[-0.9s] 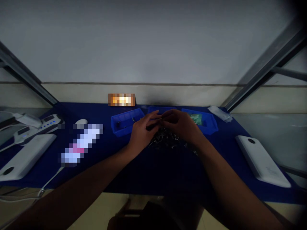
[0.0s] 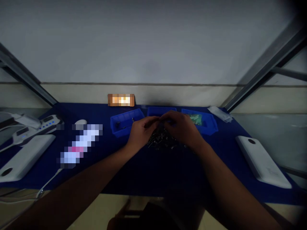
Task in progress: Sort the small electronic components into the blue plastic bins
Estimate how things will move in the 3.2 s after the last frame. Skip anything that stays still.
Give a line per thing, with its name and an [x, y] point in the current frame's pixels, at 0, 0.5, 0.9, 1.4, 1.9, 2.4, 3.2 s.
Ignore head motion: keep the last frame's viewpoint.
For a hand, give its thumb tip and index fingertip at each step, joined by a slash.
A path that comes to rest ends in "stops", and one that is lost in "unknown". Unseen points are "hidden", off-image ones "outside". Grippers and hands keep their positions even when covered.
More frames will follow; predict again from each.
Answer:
left hand: [159, 122]/[161, 119] [158, 124]/[161, 121] [158, 122]/[150, 106] [155, 122]/[154, 106] [144, 119]/[148, 119] [151, 126]/[161, 122] [152, 122]/[159, 118]
right hand: [167, 123]/[159, 120] [162, 123]/[160, 120] [163, 121]/[162, 116] [163, 121]/[159, 116] [163, 122]/[159, 119] [154, 136]/[152, 134] [160, 126]/[155, 126]

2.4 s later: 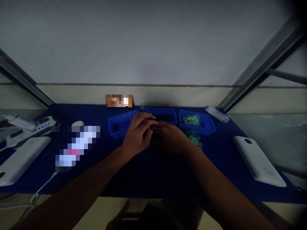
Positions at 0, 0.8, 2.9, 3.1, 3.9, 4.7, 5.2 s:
left hand: [149, 127]/[159, 123] [150, 123]/[157, 119] [161, 130]/[165, 126] [160, 130]/[164, 126] [158, 125]/[159, 123] [160, 126]/[159, 118] [156, 125]/[158, 123]
right hand: [152, 137]/[150, 135] [158, 126]/[153, 127] unknown

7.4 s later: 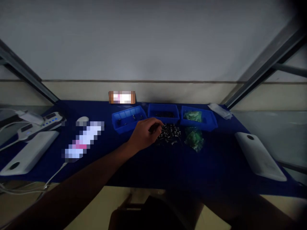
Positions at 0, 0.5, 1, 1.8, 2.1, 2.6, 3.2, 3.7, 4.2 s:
left hand: [160, 127]/[163, 127] [150, 116]/[154, 113] [153, 118]/[157, 116] [157, 118]/[158, 112] [158, 117]/[159, 115] [158, 120]/[160, 118] [158, 119]/[159, 118] [157, 120]/[156, 117] [157, 119]/[159, 117]

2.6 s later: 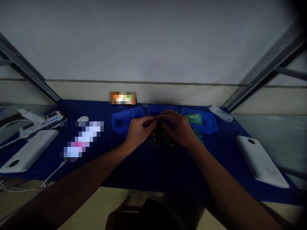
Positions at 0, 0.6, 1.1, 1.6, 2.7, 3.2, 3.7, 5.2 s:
left hand: [158, 122]/[159, 119] [157, 121]/[158, 119] [157, 121]/[155, 118] [157, 120]/[159, 118] [147, 116]/[152, 115] [151, 121]/[157, 124] [154, 119]/[160, 120] [160, 125]/[159, 110]
right hand: [164, 122]/[156, 119] [162, 119]/[157, 116] [161, 122]/[157, 115] [163, 121]/[157, 118] [159, 128]/[153, 127] [147, 140]/[142, 136] [154, 129]/[151, 131] [160, 118]/[159, 110]

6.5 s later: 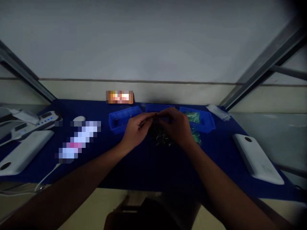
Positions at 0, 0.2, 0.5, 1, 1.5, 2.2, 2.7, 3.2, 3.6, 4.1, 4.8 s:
left hand: [153, 119]/[157, 115] [155, 118]/[157, 114] [154, 119]/[154, 118] [154, 118]/[150, 109] [156, 120]/[152, 105] [154, 119]/[155, 112] [156, 120]/[153, 117] [155, 120]/[151, 110] [155, 119]/[157, 114] [156, 120]/[155, 115] [154, 118]/[151, 111]

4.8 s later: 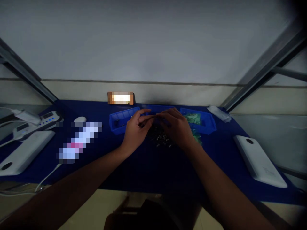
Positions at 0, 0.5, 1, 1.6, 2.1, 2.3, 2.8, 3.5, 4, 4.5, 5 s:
small black capacitor: [156, 115] [166, 109] [166, 112] [164, 113] [158, 116] [160, 114] [157, 117] [156, 117] [160, 116] [158, 116] [157, 114]
small black capacitor: hidden hidden hidden [159, 125] [154, 117] stops
left hand: [154, 120]/[152, 112] [161, 126]/[162, 122] [165, 141]/[170, 136] [157, 126]/[162, 125] [154, 119]/[153, 111] [154, 119]/[155, 111] [154, 120]/[155, 117] [155, 121]/[154, 115] [157, 121]/[160, 116] [156, 122]/[156, 119] [156, 120]/[155, 111]
right hand: [161, 119]/[155, 116] [168, 111]/[168, 112] [168, 111]/[169, 118] [165, 113]/[166, 118] [160, 119]/[157, 117] [163, 117]/[160, 115] [161, 122]/[155, 119] [161, 123]/[156, 118] [162, 121]/[160, 119] [163, 121]/[157, 118] [161, 122]/[155, 114]

